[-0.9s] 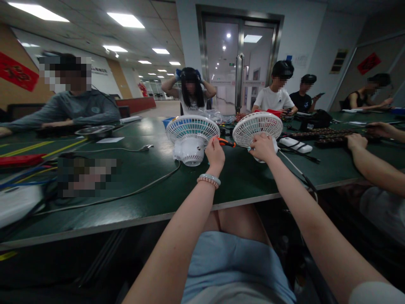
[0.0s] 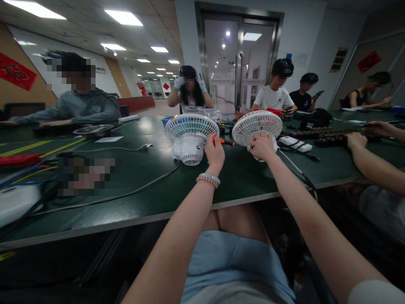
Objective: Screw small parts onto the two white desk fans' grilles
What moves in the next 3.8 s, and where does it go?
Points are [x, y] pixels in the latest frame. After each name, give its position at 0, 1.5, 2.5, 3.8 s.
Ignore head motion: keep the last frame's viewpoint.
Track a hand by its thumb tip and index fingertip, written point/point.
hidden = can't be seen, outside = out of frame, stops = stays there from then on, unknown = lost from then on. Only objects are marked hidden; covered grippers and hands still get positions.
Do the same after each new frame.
left hand: [216, 137]/[218, 135] [224, 138]/[221, 135] [246, 161]/[244, 154] [255, 158]/[255, 143]
right hand: [250, 149]/[251, 148] [248, 146]/[251, 147] [247, 146]/[251, 147] [269, 137]/[276, 145]

